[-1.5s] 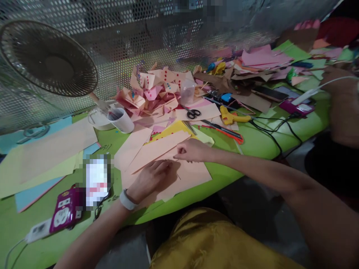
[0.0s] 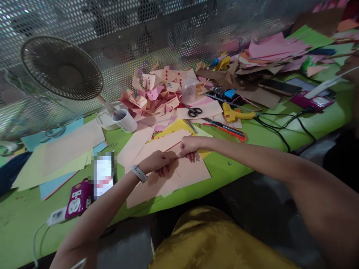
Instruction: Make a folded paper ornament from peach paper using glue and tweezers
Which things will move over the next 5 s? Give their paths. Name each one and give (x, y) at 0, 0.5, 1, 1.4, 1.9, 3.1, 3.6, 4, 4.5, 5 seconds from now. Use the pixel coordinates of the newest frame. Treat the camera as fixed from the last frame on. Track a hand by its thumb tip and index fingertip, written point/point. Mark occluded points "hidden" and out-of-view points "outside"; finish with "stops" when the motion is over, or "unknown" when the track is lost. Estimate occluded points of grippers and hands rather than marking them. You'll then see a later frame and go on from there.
folded peach paper ornament: (171, 151) (168, 154) (167, 153) (167, 152) (162, 151) (162, 151) (163, 151) (166, 150) stops
left hand: (180, 158)/(167, 172) (162, 157)/(156, 162) (155, 157)/(158, 154) (155, 158)/(158, 156) (154, 159)/(159, 156) (162, 171)/(168, 165) (162, 171)/(170, 166) (160, 170)/(170, 162) stops
right hand: (176, 161)/(187, 159) (176, 161)/(187, 158) (179, 168)/(189, 164) (175, 162)/(177, 160) (166, 160)/(170, 160) (167, 155)/(172, 159) (173, 155)/(171, 155) (176, 161)/(171, 159) (177, 164)/(171, 159) (176, 168)/(170, 161)

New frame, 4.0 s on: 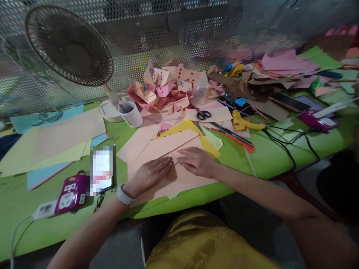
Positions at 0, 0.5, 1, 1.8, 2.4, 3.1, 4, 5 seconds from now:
left hand: (165, 171)/(176, 164) (167, 171)/(176, 164) (168, 172)/(175, 165) (171, 174)/(178, 166) (173, 177)/(176, 167) (169, 167)/(161, 175) (178, 167)/(166, 181) (162, 163)/(163, 163)
right hand: (182, 163)/(177, 160) (182, 166)/(176, 161) (181, 170)/(175, 162) (179, 172)/(176, 162) (175, 166)/(185, 165) (176, 167)/(184, 165) (175, 167)/(185, 164) (188, 155)/(179, 150)

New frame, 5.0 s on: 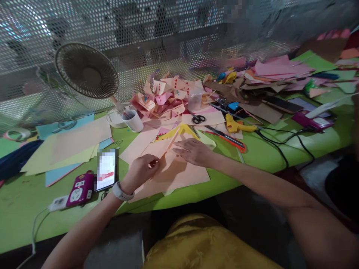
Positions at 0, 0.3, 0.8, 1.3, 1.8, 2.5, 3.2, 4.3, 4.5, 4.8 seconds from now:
folded peach paper ornament: (169, 155) (172, 159) (175, 159) stops
left hand: (158, 163)/(160, 163) (164, 166)/(164, 167) (172, 163)/(174, 158) (174, 163)/(180, 158) (174, 163)/(177, 160) (175, 163)/(178, 156) (181, 169)/(180, 155) (184, 170)/(179, 155) stops
right hand: (182, 155)/(173, 151) (181, 155)/(178, 154) (183, 154)/(180, 154) (181, 153)/(179, 153) (178, 150)/(179, 151) (179, 149)/(182, 151) (181, 148)/(184, 150) (183, 147)/(185, 148) (182, 149)/(185, 147) (183, 152)/(183, 148)

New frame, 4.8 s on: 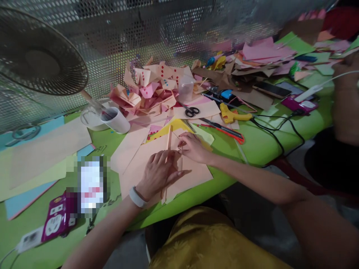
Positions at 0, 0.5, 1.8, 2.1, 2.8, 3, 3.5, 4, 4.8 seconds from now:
folded peach paper ornament: (173, 160) (174, 159) (171, 160) (171, 160) (170, 162) (166, 164) (168, 165) (168, 164) (168, 162)
left hand: (185, 173)/(176, 156) (185, 174)/(177, 157) (169, 156)/(169, 134) unknown
right hand: (180, 151)/(179, 147) (180, 149)/(180, 142) (181, 149)/(179, 144) (181, 149)/(179, 144) (174, 156)/(177, 151) (167, 162)/(173, 160) (173, 157)/(175, 156) (175, 157)/(173, 158) (177, 157)/(173, 159)

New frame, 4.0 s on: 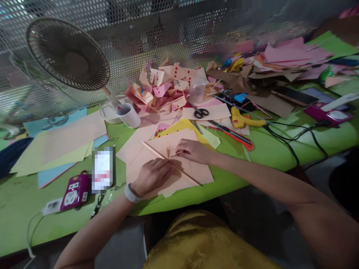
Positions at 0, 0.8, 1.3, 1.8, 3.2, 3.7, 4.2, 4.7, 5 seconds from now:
left hand: (172, 171)/(173, 167) (171, 169)/(172, 159) (173, 171)/(171, 166) (174, 170)/(173, 162) (171, 168)/(173, 164) (176, 169)/(175, 158) (177, 171)/(176, 159) (178, 171)/(176, 159) (173, 173)/(176, 169)
right hand: (179, 155)/(177, 156) (181, 155)/(177, 157) (180, 157)/(175, 156) (181, 153)/(176, 155) (182, 156)/(179, 158) (183, 156)/(180, 158) (184, 160)/(180, 159) stops

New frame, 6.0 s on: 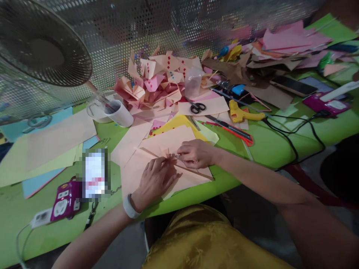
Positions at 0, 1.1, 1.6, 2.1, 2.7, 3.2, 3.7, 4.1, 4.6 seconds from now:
left hand: (177, 175)/(174, 163) (180, 178)/(175, 161) (180, 177)/(174, 162) (179, 178)/(174, 164) (178, 177)/(175, 164) (177, 156)/(167, 171) (179, 158)/(167, 172) (175, 162)/(166, 174) (159, 155)/(155, 171)
right hand: (182, 161)/(180, 162) (176, 148)/(183, 152) (173, 157)/(187, 161) (178, 155)/(186, 159) (177, 159)/(188, 159) (178, 158)/(187, 158) (178, 158)/(188, 159) (177, 158)/(187, 159) (176, 161)/(179, 154)

